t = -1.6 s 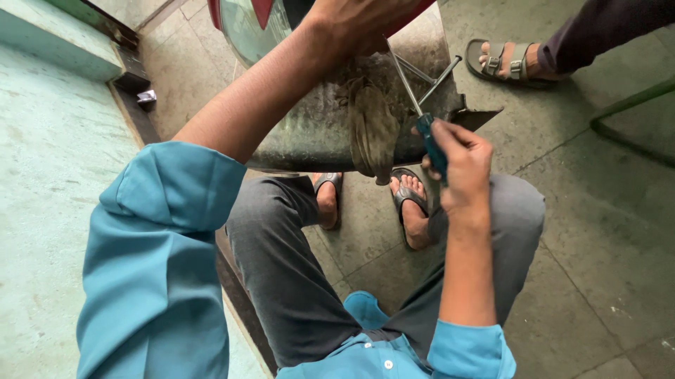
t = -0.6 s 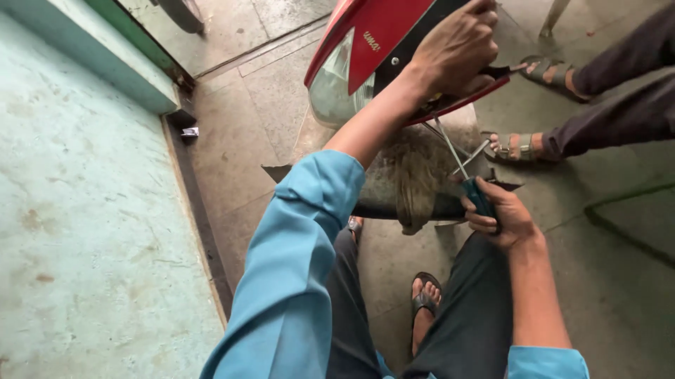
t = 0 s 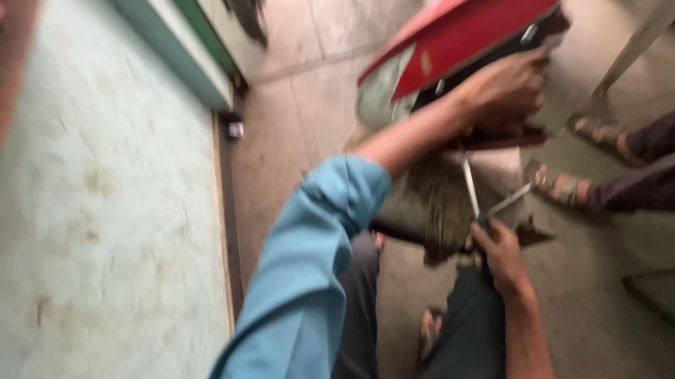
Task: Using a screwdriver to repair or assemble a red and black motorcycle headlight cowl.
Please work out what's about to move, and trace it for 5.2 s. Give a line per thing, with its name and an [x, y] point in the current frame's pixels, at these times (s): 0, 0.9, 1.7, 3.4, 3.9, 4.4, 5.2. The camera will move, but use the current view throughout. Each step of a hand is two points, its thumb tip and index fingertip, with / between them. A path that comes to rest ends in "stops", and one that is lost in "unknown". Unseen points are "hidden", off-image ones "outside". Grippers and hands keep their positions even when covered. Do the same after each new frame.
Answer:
red and black headlight cowl: [454, 65] [473, 60] [461, 76] hidden hidden hidden [485, 132]
teal-handled screwdriver: [480, 219] hidden [458, 203] [467, 217] [472, 206] stops
left hand: [519, 116]/[513, 98] [509, 122]/[515, 110] [519, 121]/[514, 122] unknown
right hand: [474, 228]/[472, 230] [366, 192]/[365, 178] [442, 210]/[451, 211] [461, 226]/[472, 214] [469, 215]/[479, 202] stops

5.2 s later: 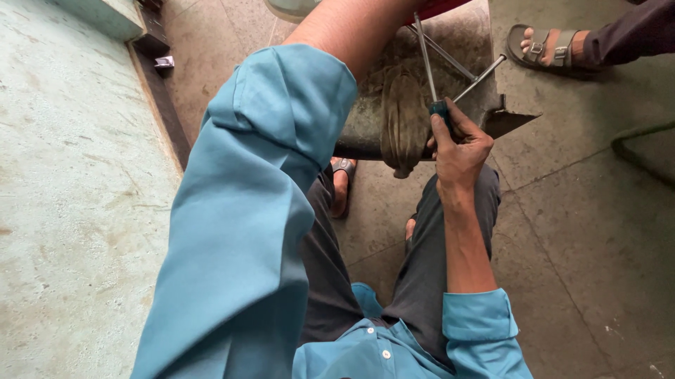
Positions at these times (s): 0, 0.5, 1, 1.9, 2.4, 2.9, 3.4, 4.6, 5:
red and black headlight cowl: [438, 5] [432, 9] [304, 9] outside outside outside outside outside outside
teal-handled screwdriver: [437, 106] [435, 104] [431, 107] [435, 101] [441, 111] [431, 98] [430, 91] [433, 86] [427, 78]
left hand: [337, 38]/[319, 33] [318, 44]/[302, 41] [307, 40]/[292, 38] unknown
right hand: [435, 117]/[445, 100] [433, 116]/[444, 99] [445, 108]/[427, 105] [425, 105]/[434, 102] [469, 109]/[437, 112] [438, 109]/[449, 94] [422, 105]/[417, 103] [471, 83]/[442, 74] [439, 101]/[436, 88]

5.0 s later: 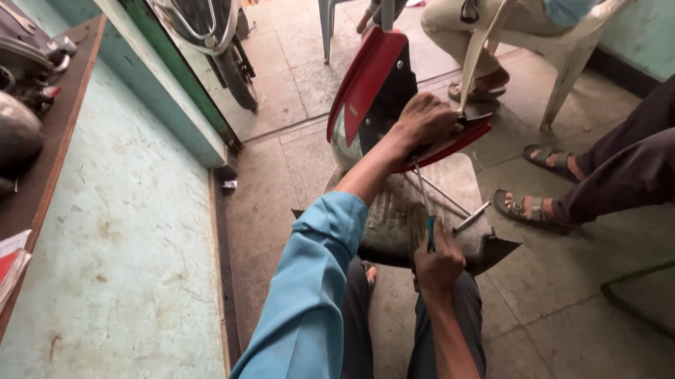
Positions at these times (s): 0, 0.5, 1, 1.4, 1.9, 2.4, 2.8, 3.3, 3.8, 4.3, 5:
red and black headlight cowl: [390, 102] [390, 104] [390, 107] [390, 106] [387, 107] [388, 111] [395, 113] [395, 114] [403, 113] stops
teal-handled screwdriver: [430, 218] [428, 221] [434, 223] [435, 224] [431, 222] [436, 216] [444, 224] [440, 226] [441, 228] [435, 230] [440, 231]
left hand: [461, 130]/[443, 127] [465, 133]/[445, 123] [466, 135]/[445, 127] [464, 132]/[453, 123] [463, 122]/[444, 113] [465, 111]/[443, 109] [470, 124]/[446, 120] [468, 128]/[440, 128] [474, 138]/[449, 132] stops
right hand: [439, 234]/[438, 226] [439, 231]/[425, 227] [467, 238]/[439, 225] [445, 241]/[432, 233] [461, 230]/[431, 220] [426, 227]/[444, 218] [478, 229]/[450, 226] [435, 233]/[437, 228] [467, 238]/[445, 224] [441, 230]/[432, 231] [449, 242]/[445, 227]

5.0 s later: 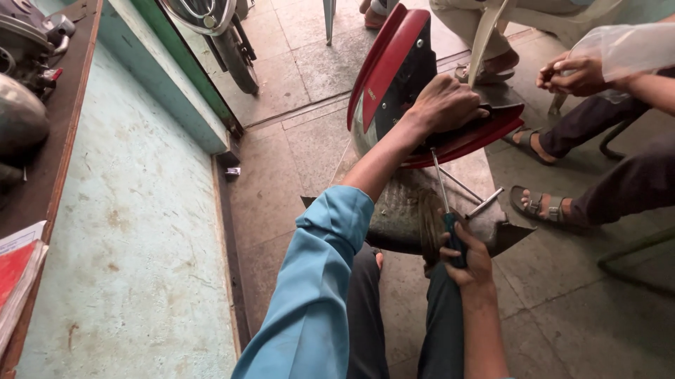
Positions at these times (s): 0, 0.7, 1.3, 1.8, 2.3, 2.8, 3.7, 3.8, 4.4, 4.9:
right hand: [458, 226]/[452, 211] [449, 224]/[463, 210] [460, 222]/[443, 221] [463, 224]/[446, 217] [442, 223]/[441, 222] [486, 229]/[455, 215] [464, 221]/[465, 212] [486, 228]/[462, 218] [441, 221]/[455, 213] [471, 226]/[445, 215]

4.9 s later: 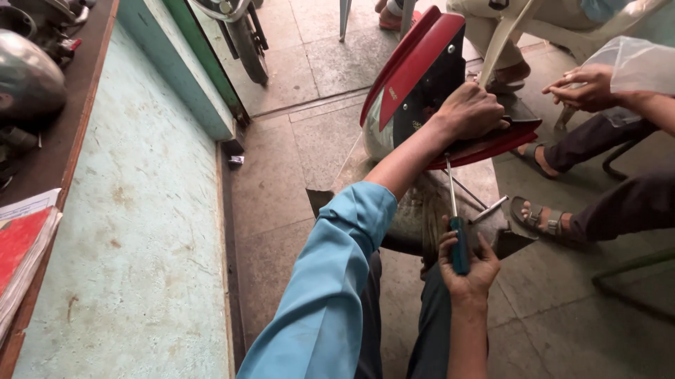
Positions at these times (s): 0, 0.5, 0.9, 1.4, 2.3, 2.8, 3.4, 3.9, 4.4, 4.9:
red and black headlight cowl: [430, 92] [438, 96] [436, 107] [438, 97] [442, 101] [447, 105] [447, 109] [443, 109] [448, 106] [443, 104]
teal-handled screwdriver: [456, 220] [463, 226] [462, 240] [465, 232] [472, 236] [471, 244] [474, 238] stops
left hand: [506, 128]/[481, 121] [501, 134]/[479, 101] [500, 145]/[474, 120] [502, 127]/[468, 113] [514, 133]/[486, 120] [515, 136]/[489, 121] [518, 133]/[488, 122] [516, 130]/[486, 121] [515, 132]/[485, 122] [510, 135]/[480, 124]
right hand: [480, 234]/[455, 220] [483, 233]/[465, 230] [459, 250]/[456, 243] [495, 247]/[477, 238] [468, 250]/[485, 242] [486, 254]/[467, 249] [486, 247]/[467, 239] [473, 244]/[491, 231] [505, 253]/[477, 244] [466, 252]/[481, 244]

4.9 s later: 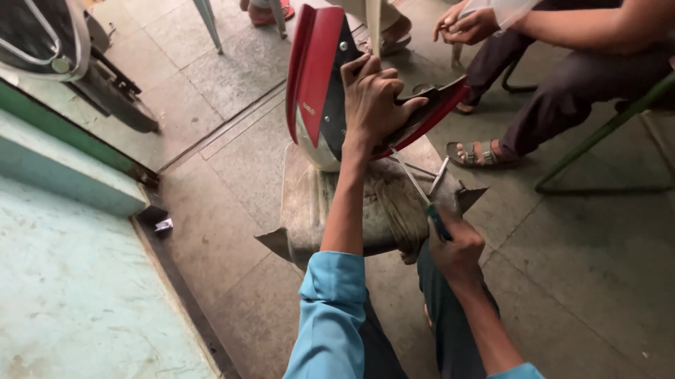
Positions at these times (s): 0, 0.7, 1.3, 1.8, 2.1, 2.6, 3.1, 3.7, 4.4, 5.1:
teal-handled screwdriver: [430, 207] [430, 207] [435, 208] [428, 209] [430, 209] [428, 207] [418, 214] [433, 209] [432, 210] [421, 210]
right hand: [430, 224]/[439, 210] [426, 219]/[422, 213] [448, 223]/[440, 205] [426, 222]/[420, 217] [432, 221]/[442, 202] [438, 215]/[423, 212] [419, 224]/[429, 213] [459, 213]/[433, 208] [437, 215]/[445, 199] [423, 225]/[426, 216]

